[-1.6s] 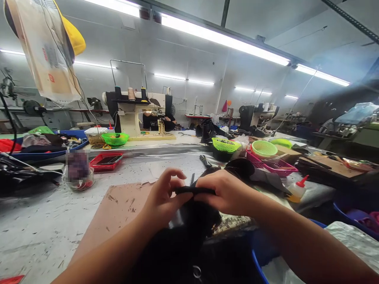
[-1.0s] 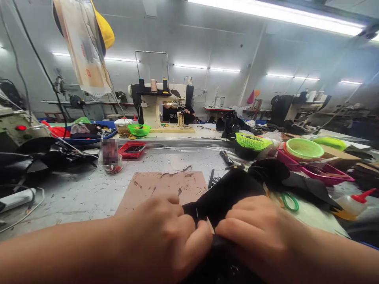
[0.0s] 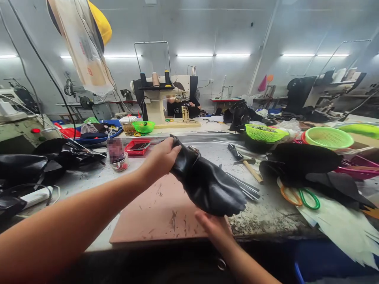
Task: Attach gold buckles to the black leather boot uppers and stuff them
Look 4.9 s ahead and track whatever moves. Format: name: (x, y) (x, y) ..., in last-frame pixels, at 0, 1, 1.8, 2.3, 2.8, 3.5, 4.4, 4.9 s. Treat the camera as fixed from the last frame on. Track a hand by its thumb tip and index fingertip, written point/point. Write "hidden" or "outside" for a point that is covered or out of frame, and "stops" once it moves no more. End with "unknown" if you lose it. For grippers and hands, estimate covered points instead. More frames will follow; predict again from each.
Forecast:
black leather boot upper with buckle: (206, 181) (184, 202) (189, 202) (188, 202) (184, 205) (180, 204) (179, 208) (174, 204)
left hand: (180, 147)/(179, 151) (172, 219)/(179, 212) (177, 228)/(185, 212) (171, 234)/(182, 217) (161, 229)/(169, 212) (152, 219)/(160, 208) (154, 219)/(160, 210) (151, 214)/(156, 206)
right hand: (195, 212)/(195, 203) (215, 187)/(209, 177) (201, 173)/(199, 171) (209, 171)/(209, 170) (198, 208)/(194, 207) (194, 209)/(191, 210) (193, 214)/(194, 210) (188, 209)/(187, 210)

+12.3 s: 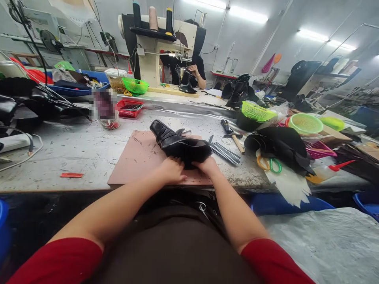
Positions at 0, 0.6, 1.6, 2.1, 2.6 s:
black leather boot upper with buckle: (181, 146) (170, 151) (173, 147) (175, 147) (193, 149)
left hand: (185, 176)/(185, 163) (174, 184)/(175, 172) (187, 198)/(189, 180) (199, 191)/(199, 167) (182, 184)/(190, 182)
right hand: (192, 164)/(195, 156) (190, 166)/(186, 165) (197, 166)/(201, 166) (206, 156)/(204, 154) unknown

